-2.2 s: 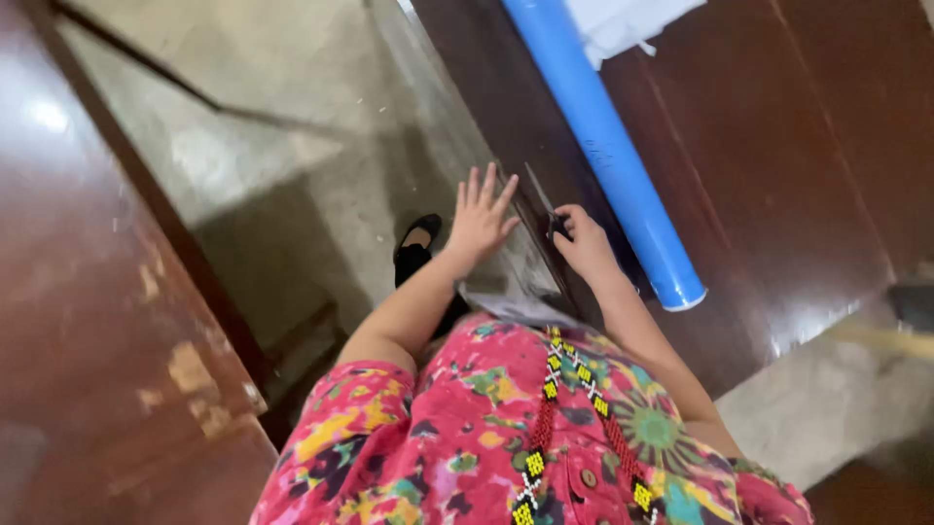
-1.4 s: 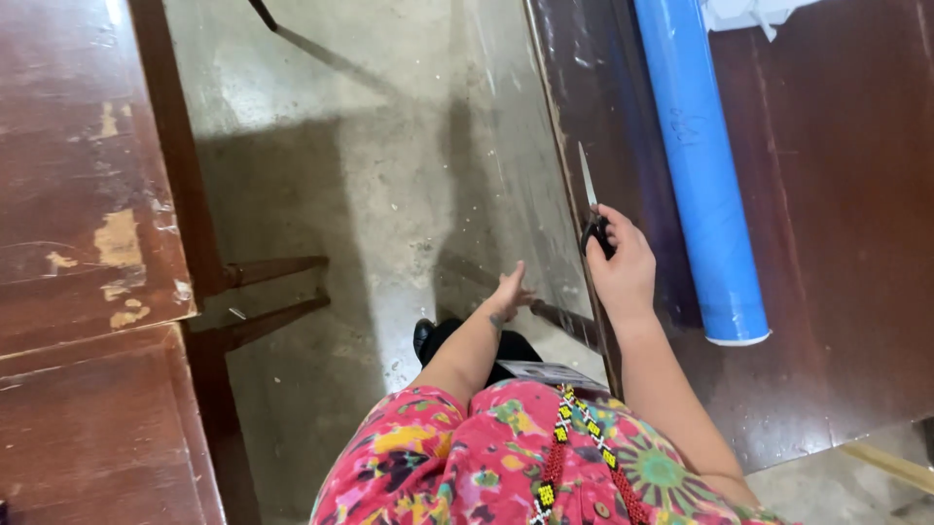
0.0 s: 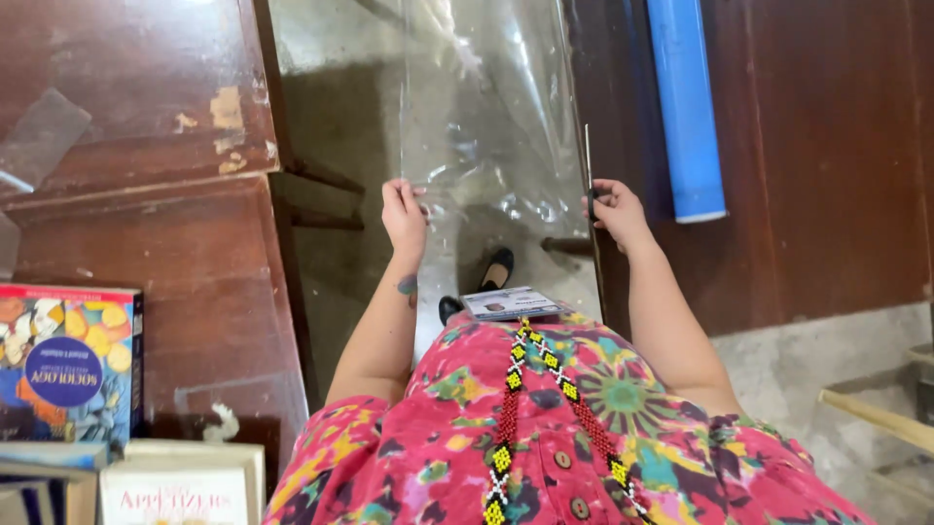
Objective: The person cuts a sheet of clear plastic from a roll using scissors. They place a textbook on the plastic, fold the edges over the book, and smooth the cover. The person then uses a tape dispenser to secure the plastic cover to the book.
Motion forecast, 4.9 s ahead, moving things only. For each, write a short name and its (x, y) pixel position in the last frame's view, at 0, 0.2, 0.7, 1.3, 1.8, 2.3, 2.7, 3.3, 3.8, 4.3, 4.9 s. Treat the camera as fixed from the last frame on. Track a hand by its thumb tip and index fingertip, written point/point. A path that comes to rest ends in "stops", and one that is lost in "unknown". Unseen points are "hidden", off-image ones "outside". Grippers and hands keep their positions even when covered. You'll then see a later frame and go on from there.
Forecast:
black-handled scissors: (590, 182) (598, 206) (565, 187) (467, 190) (513, 172) (478, 179) (340, 262) (279, 352) (341, 230) (554, 113) (642, 8)
clear plastic sheet: (489, 117) (487, 146) (487, 140) (458, 103) (474, 99) (463, 108) (562, 104) stops
left hand: (406, 183)/(409, 184) (406, 197)/(407, 197) (404, 201)/(402, 195) (414, 208)/(420, 192) (414, 211)/(418, 191) (395, 216)/(389, 199) (291, 366)/(236, 382) (255, 473)/(202, 522) (274, 322)/(212, 331) (441, 156)/(401, 120) (588, 5)/outside
right hand: (586, 199)/(592, 183) (591, 221)/(598, 206) (562, 207)/(563, 188) (477, 211)/(471, 196) (507, 178)/(513, 154) (472, 190)/(474, 164) (353, 283)/(341, 260) (299, 369)/(280, 353) (353, 258)/(344, 234) (548, 138)/(558, 114) (640, 28)/(653, 4)

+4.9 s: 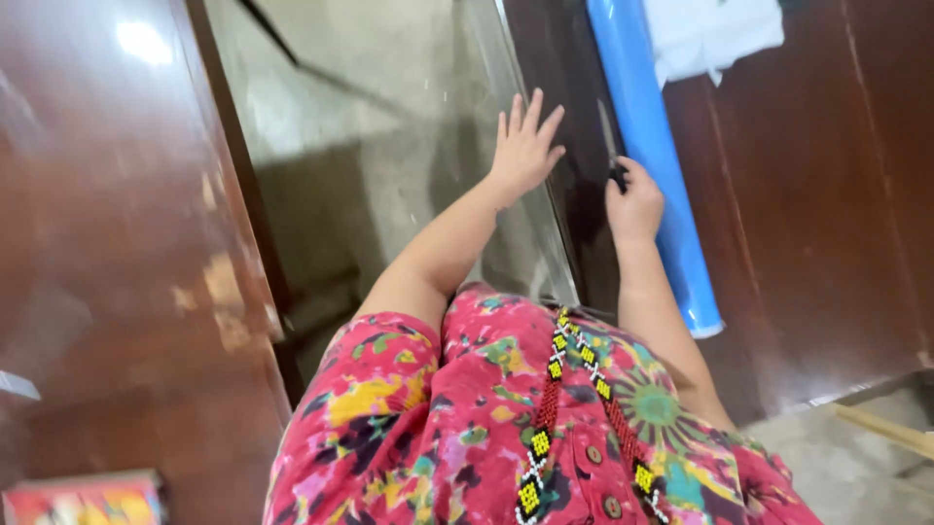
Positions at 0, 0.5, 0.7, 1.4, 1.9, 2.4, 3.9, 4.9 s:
black-handled scissors: (613, 155) (710, 167) (713, 129) (701, 154) stops
clear plastic sheet: (518, 146) (507, 29) outside outside outside outside (502, 62) (550, 216)
blue roll of plastic: (649, 139) (649, 139) (649, 139) (609, 67) (609, 75) (607, 85) (661, 153) (661, 153)
left hand: (561, 153)/(560, 108) (564, 64)/(574, 13) (566, 21)/outside (519, 10)/outside outside (486, 9)/outside (506, 137)/(507, 88) (497, 321)/(471, 291)
right hand: (613, 178)/(623, 157) (711, 181)/(713, 173) (702, 130)/(714, 127) outside outside outside (521, 146)/(519, 119) (549, 290)/(546, 294)

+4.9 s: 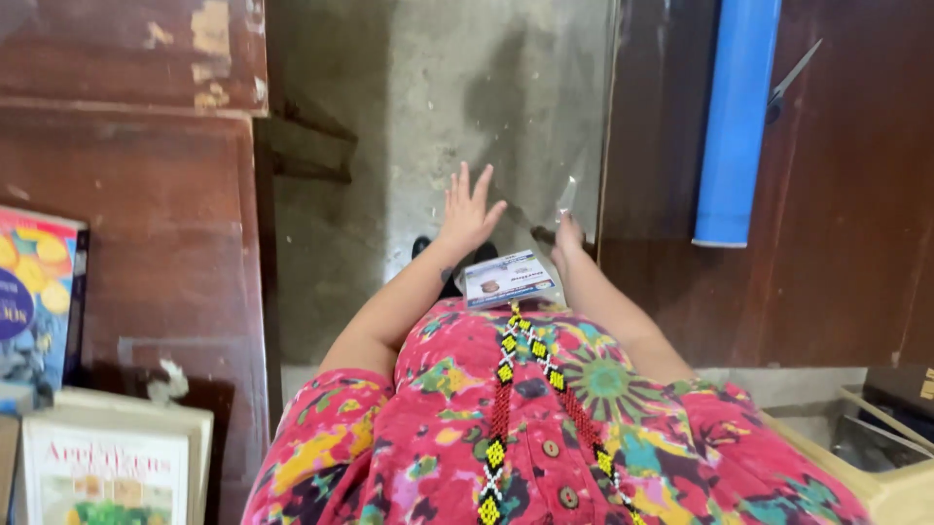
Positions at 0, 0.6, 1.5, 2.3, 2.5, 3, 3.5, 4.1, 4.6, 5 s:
black-handled scissors: (784, 88) (784, 88) (784, 88) (778, 98) (794, 114) (536, 69) (564, 89) (586, 247) (603, 296) (594, 265)
clear plastic sheet: (587, 124) (534, 119) (473, 108) (496, 103) (488, 116) (479, 106) (466, 123) (475, 155) (469, 184) (470, 188)
left hand: (504, 203)/(487, 163) (463, 159)/(474, 186) (354, 163)/(352, 156) (364, 162)/(365, 160) (359, 164)/(360, 162) (348, 167)/(351, 166) (343, 169)/(347, 168) (349, 176)/(344, 178) (336, 180)/(334, 187) (336, 181)/(332, 186)
right hand: (559, 203)/(553, 210) (562, 198)/(550, 203) (759, 117)/(757, 114) (755, 124)/(775, 121) (771, 131)/(790, 126) (531, 96)/(535, 79) (551, 106)/(564, 91) (584, 253)/(584, 248) (605, 309)/(596, 304) (592, 269)/(592, 271)

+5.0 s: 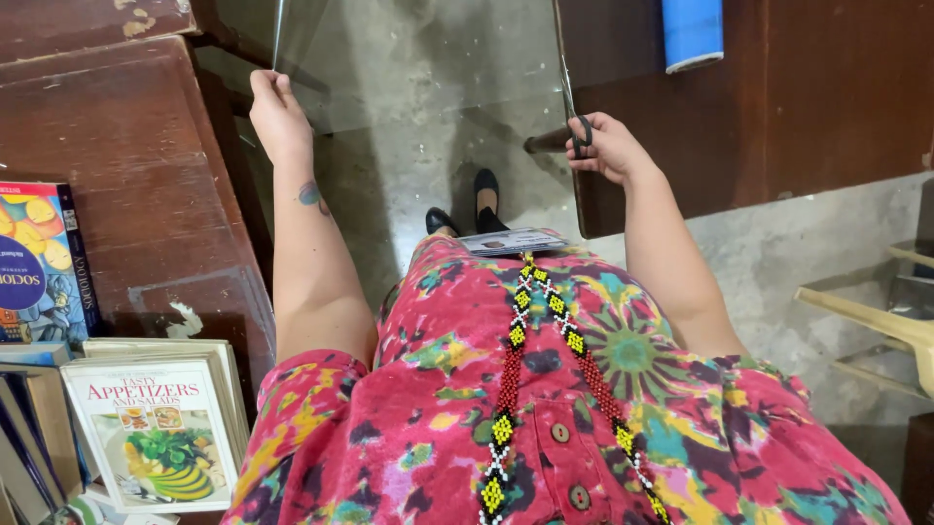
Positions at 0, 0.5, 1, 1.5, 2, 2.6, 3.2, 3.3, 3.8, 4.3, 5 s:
black-handled scissors: (574, 117) (574, 114) (571, 93) (566, 97) (571, 106) (571, 110) (566, 100) (565, 99) (557, 152) outside outside
clear plastic sheet: (423, 58) (423, 53) (428, 52) (434, 31) (485, 25) (488, 38) (483, 31) (484, 27) (482, 0) outside outside
blue roll of plastic: (692, 32) (692, 32) (692, 32) (692, 32) (692, 32) (692, 32) (692, 32) (692, 32) (692, 32) (692, 32) outside
left hand: (280, 75)/(278, 83) (283, 76)/(282, 84) (289, 88)/(296, 85) (414, 96)/(377, 62) (443, 75)/(444, 66) (451, 88)/(452, 84) (453, 82)/(453, 77) (453, 83)/(453, 77) (455, 83)/(455, 77) (461, 76)/(462, 71) (470, 71)/(471, 68)
right hand: (573, 121)/(575, 127) (573, 125)/(574, 121) (571, 104)/(571, 104) (572, 106)/(569, 104) (568, 118)/(566, 115) (569, 123)/(571, 116) (560, 109)/(562, 107) (559, 108)/(560, 104) (573, 156)/(561, 149) outside outside

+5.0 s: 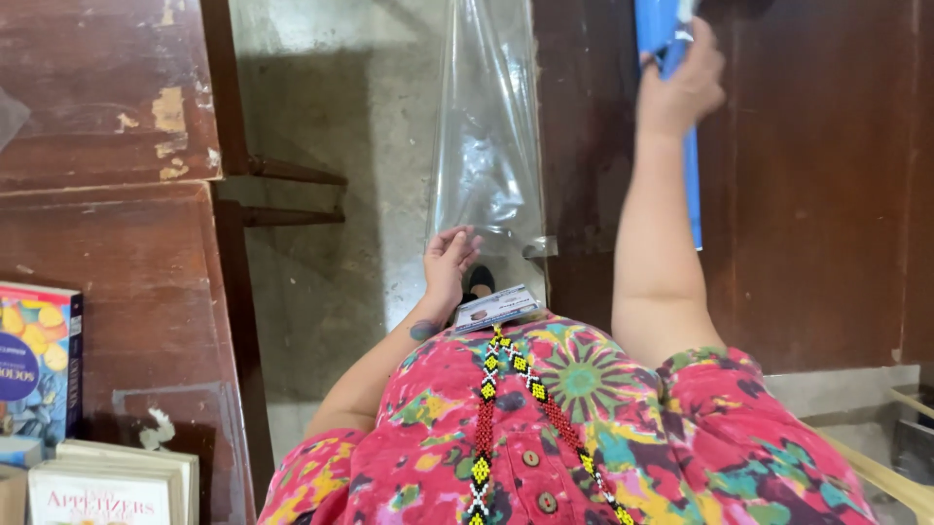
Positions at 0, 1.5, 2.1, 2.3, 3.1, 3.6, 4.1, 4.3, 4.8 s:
black-handled scissors: (674, 38) (553, 299) (552, 290) (551, 285) (546, 258) (544, 212) (536, 159) (534, 171) (534, 151)
clear plastic sheet: (490, 139) (485, 223) (477, 217) (474, 216) (474, 204) (474, 181) (471, 152) stops
blue roll of plastic: (671, 95) (672, 147) stops
left hand: (460, 236)/(462, 231) (461, 248)/(443, 226) (445, 250)/(430, 229) (446, 251)/(431, 229) (444, 251)/(432, 232) (440, 250)/(442, 242) (434, 243)/(435, 251) stops
right hand: (658, 62)/(682, 20) (551, 303)/(539, 298) (553, 295)/(541, 295) (550, 290)/(540, 289) (536, 263)/(535, 265) (535, 216)/(543, 217) (526, 169)/(537, 178) (523, 176)/(536, 182) (526, 154)/(537, 163)

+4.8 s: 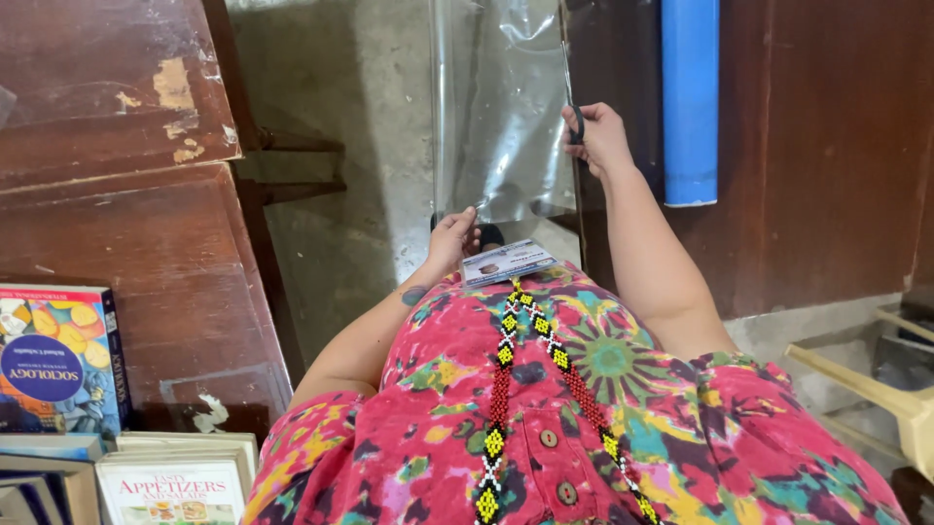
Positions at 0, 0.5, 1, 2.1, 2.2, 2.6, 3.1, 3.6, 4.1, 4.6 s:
black-handled scissors: (572, 102) (567, 52) outside outside outside outside outside outside outside outside
clear plastic sheet: (504, 114) (499, 105) (493, 83) outside outside outside outside outside outside outside
left hand: (469, 209)/(472, 219) (467, 212)/(471, 222) (442, 199)/(449, 211) outside outside outside outside outside outside outside
right hand: (565, 106)/(574, 114) (560, 53)/(570, 64) outside outside outside outside outside outside outside outside

